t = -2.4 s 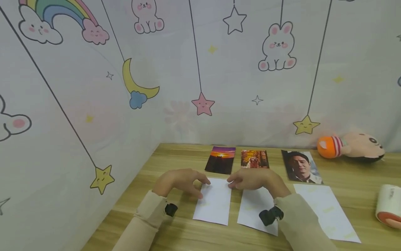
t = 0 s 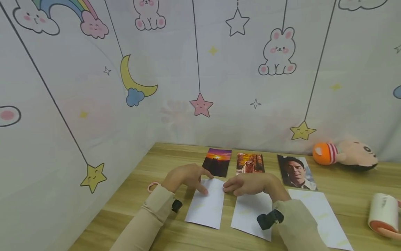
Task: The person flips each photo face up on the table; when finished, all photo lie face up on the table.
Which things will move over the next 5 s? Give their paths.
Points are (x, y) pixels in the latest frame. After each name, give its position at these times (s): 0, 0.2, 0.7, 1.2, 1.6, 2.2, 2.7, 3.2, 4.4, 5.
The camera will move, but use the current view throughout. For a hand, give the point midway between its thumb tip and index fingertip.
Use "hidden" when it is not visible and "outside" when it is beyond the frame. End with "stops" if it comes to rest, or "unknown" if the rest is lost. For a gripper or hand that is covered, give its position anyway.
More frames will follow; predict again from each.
photo of a man with a coffee cup: (206, 203) (206, 203) (209, 206) (209, 206) (209, 204) (210, 201) (207, 200) (205, 201) (213, 194) (218, 194)
left hand: (207, 185) (207, 185) (205, 186) (202, 185) (204, 184) (200, 187) (206, 180) (206, 180) (210, 169) (211, 179)
right hand: (224, 190) (224, 190) (224, 189) (224, 191) (223, 192) (226, 194) (222, 194) (220, 193) (216, 172) (214, 168)

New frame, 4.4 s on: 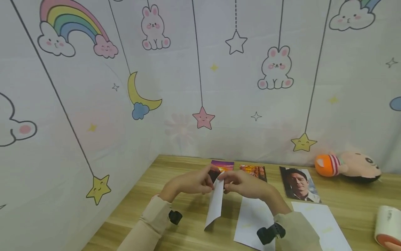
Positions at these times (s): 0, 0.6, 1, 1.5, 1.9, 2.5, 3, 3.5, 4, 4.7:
photo of a man with a coffee cup: (215, 204) (220, 204) (214, 206) (207, 210) (211, 210) (217, 213) stops
left hand: (212, 180) (213, 189) (204, 185) (198, 197) (196, 199) (218, 196) (235, 197) (243, 201) (236, 203) (236, 206)
right hand: (218, 182) (216, 179) (215, 185) (219, 200) (221, 200) (242, 197) (271, 199) (275, 200) (270, 204) (268, 201)

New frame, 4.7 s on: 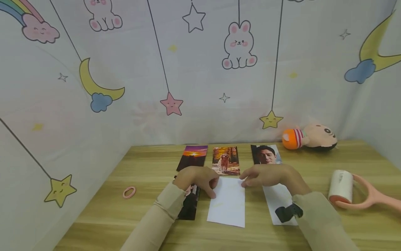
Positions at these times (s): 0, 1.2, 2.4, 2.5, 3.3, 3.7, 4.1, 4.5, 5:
photo of a motorcycle: (227, 201) (230, 202) (230, 200) (230, 201) (229, 199) (234, 195) (238, 188) stops
left hand: (209, 191) (219, 189) (219, 186) (218, 186) (216, 186) (219, 185) (223, 174) (231, 176) (236, 187)
right hand: (238, 182) (240, 184) (243, 186) (242, 186) (239, 175) (235, 179) (237, 172) (237, 171) (235, 174)

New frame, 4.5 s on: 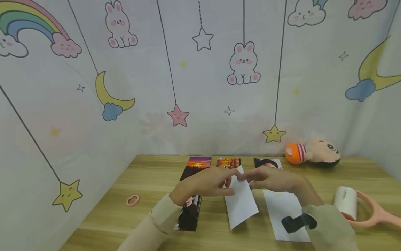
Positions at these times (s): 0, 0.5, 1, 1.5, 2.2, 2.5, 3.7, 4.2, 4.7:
photo of a motorcycle: (240, 199) (240, 201) (240, 206) (238, 211) (234, 214) (233, 209) (239, 213) stops
left hand: (234, 185) (239, 197) (233, 195) (222, 201) (222, 209) (220, 205) (255, 200) (264, 208) (265, 212)
right hand: (240, 181) (238, 184) (239, 181) (238, 193) (237, 195) (249, 187) (297, 188) (299, 197) (299, 199)

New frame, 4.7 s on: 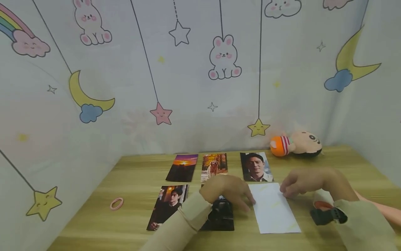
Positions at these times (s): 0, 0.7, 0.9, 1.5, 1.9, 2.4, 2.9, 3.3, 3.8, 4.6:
left hand: (247, 206) (246, 206) (243, 207) (252, 189) (255, 186) (253, 190) (250, 188) (257, 181) (261, 178) (245, 196)
right hand: (279, 192) (271, 191) (272, 186) (272, 184) (271, 184) (267, 183) (264, 172) (263, 169) (264, 165) (263, 187)

